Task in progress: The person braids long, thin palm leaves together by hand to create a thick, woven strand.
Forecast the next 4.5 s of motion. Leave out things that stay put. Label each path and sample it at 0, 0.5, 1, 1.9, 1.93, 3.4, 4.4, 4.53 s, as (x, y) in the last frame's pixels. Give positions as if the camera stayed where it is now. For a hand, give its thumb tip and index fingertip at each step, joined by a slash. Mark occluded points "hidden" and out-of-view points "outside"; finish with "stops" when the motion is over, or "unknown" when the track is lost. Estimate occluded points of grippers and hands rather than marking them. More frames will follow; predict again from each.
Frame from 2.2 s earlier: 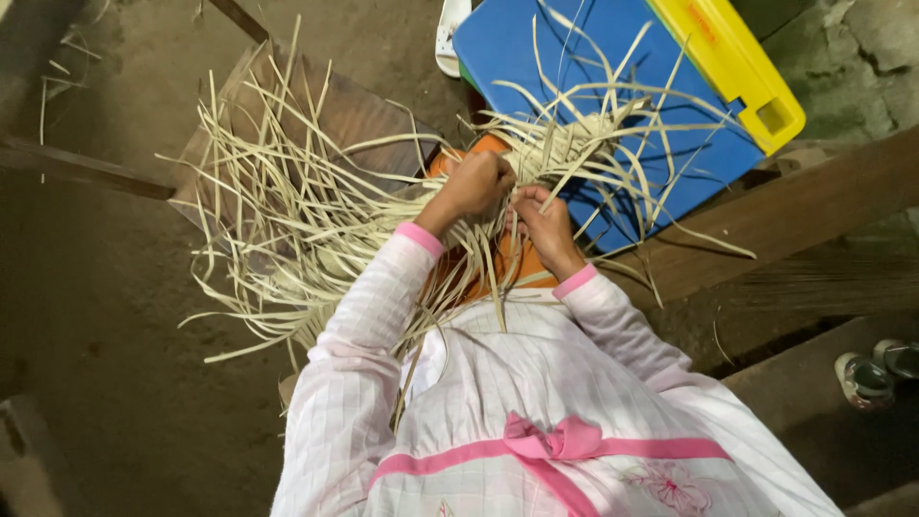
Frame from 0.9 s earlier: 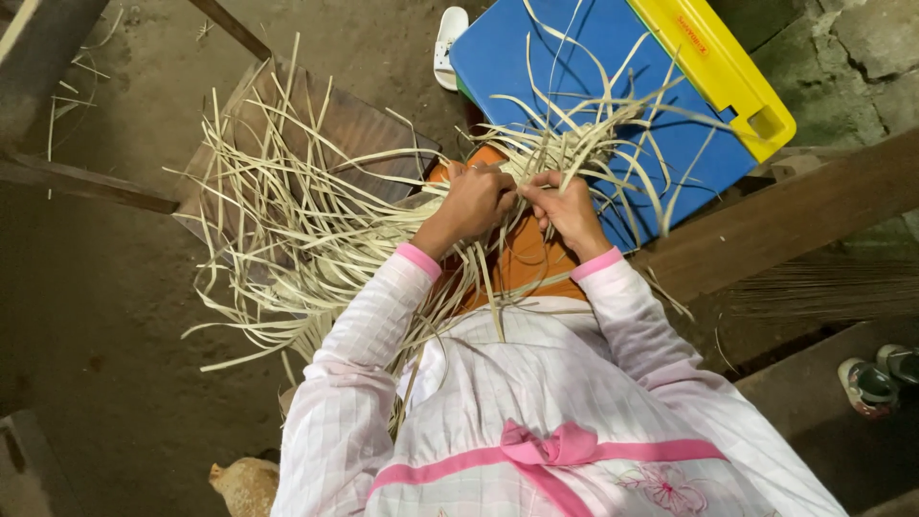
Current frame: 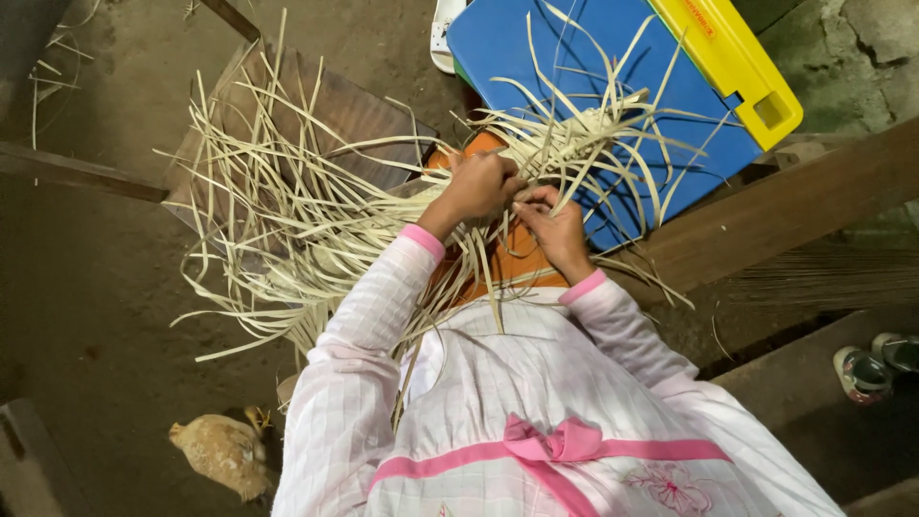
right hand: (514, 203)/(521, 193) (531, 203)/(524, 190) (518, 213)/(518, 210) (524, 212)/(529, 198) (523, 213)/(528, 199) (529, 206)/(521, 197) (540, 178)/(536, 179) (560, 161)/(561, 161)

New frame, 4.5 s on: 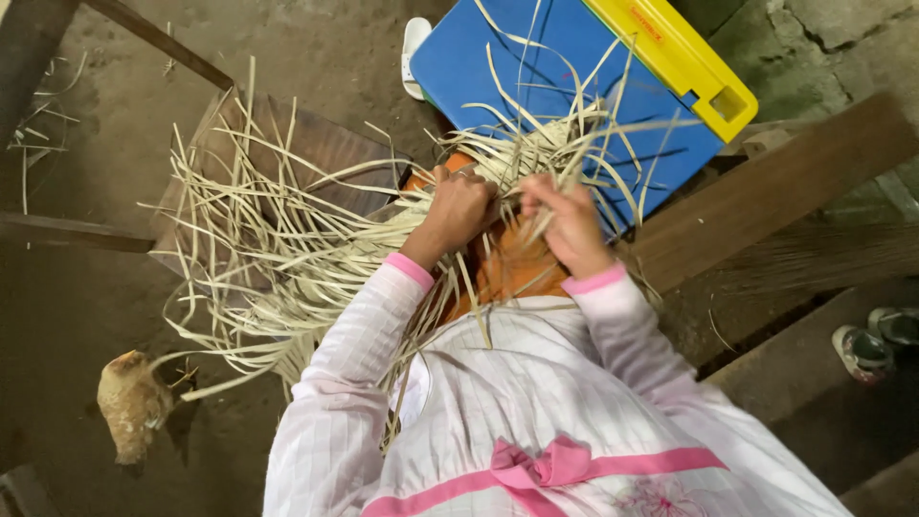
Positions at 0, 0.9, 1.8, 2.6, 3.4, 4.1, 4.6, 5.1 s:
woven palm leaf piece with loose strips: (399, 234) (401, 231) (385, 223) (389, 225) (388, 219) (390, 212) stops
right hand: (528, 182)/(529, 182) (519, 197)/(510, 189) (504, 190)/(507, 181) (491, 224)/(484, 219) (531, 167)/(535, 168) (494, 177)/(493, 191) (489, 215)/(492, 208) (494, 203)/(494, 200)

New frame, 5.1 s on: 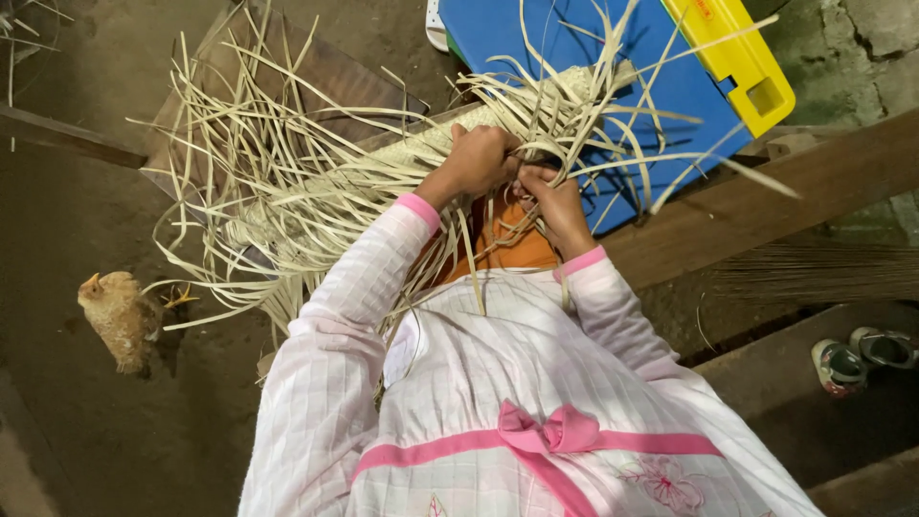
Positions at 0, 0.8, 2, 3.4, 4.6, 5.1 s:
woven palm leaf piece with loose strips: (416, 171) (417, 169) (423, 167) (423, 169) (418, 173) (446, 182)
left hand: (512, 165)/(507, 172) (518, 170)/(505, 169) (517, 178)/(516, 173) (527, 183)/(525, 167) (523, 171)/(525, 168) (581, 43)/(574, 60)
right hand: (520, 173)/(520, 171) (542, 159)/(541, 153) (523, 185)/(528, 185) (529, 181)/(538, 167) (579, 258)/(570, 238) (734, 345)/(671, 263)

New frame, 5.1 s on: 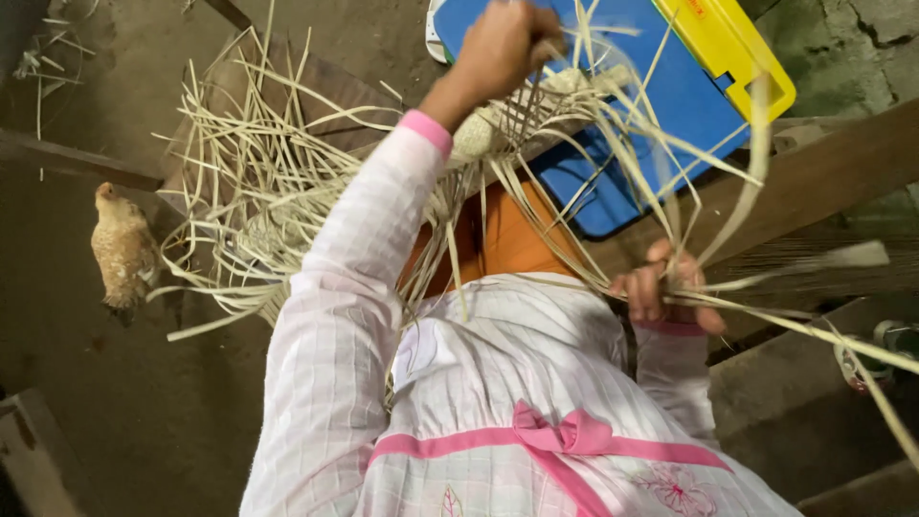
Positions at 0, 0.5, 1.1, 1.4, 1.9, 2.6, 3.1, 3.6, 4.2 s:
woven palm leaf piece with loose strips: (431, 184) (436, 179) (419, 188) (412, 179) (398, 181) (402, 183) (404, 188) (414, 191) (409, 177)
left hand: (557, 43)/(551, 61) outside (510, 147)/(514, 149) (508, 152)/(508, 147) (504, 172)/(510, 152) (513, 180)/(511, 167) (439, 109)/(441, 115) (429, 149)/(442, 101) (554, 141)/(542, 139)
right hand: (717, 331)/(652, 252) (649, 287)/(669, 283) (552, 177)/(545, 166) (530, 167)/(523, 156) (538, 164)/(526, 158) (535, 181)/(537, 188) (541, 195)/(531, 180) (536, 172)/(548, 199) (536, 203)/(541, 198)

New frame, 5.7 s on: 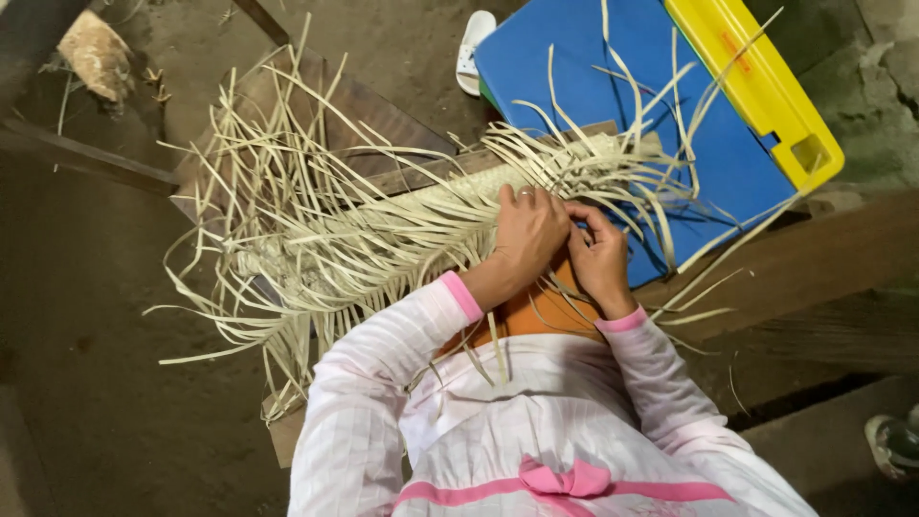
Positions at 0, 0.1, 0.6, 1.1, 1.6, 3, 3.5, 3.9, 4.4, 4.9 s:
left hand: (553, 208)/(548, 210) (554, 209)/(549, 210) (533, 215)/(530, 212) (363, 194)/(363, 195) (375, 179)/(376, 180) (519, 218)/(506, 217) (517, 213)/(507, 214) (515, 214)/(507, 208) (501, 200)/(498, 200) (493, 194)/(493, 200)
right hand: (568, 221)/(563, 208) (566, 221)/(560, 209) (552, 221)/(549, 215) (549, 218)/(545, 208) (537, 226)/(546, 213) (537, 194)/(539, 201) (545, 188)/(547, 177) (546, 200)/(547, 189) (528, 196)/(528, 193) (506, 185)/(507, 175)

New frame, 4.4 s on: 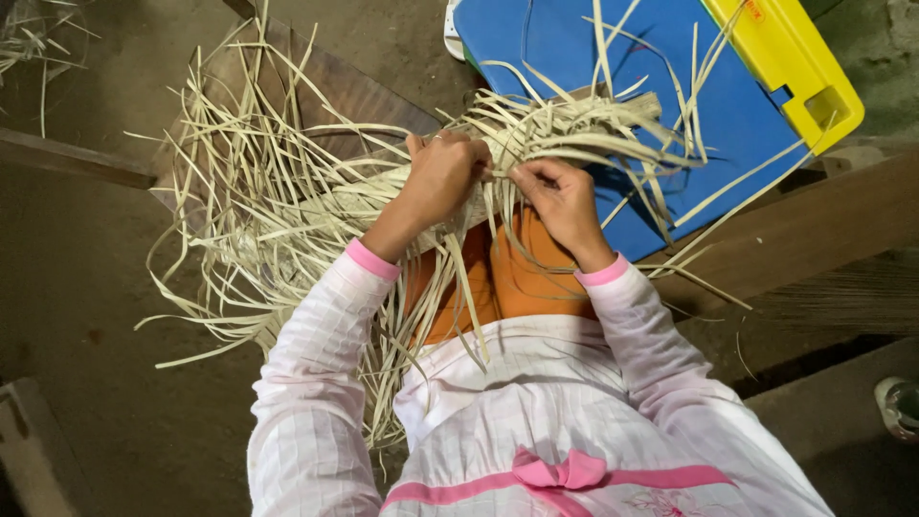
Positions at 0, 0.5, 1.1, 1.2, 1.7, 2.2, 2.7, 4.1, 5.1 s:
left hand: (488, 176)/(484, 176) (478, 169)/(479, 175) (477, 179)/(477, 179) (484, 178)/(481, 177) (492, 176)/(483, 180) (496, 181)/(491, 187) (491, 192)/(488, 194) (493, 177)/(490, 183) (497, 180)/(488, 191)
right hand: (514, 170)/(514, 167) (489, 161)/(490, 148) (491, 189)/(481, 190) (496, 190)/(486, 188) (505, 191)/(498, 196) (500, 192)/(498, 186) (535, 140)/(532, 148) (514, 159)/(511, 150) (514, 196)/(512, 187)

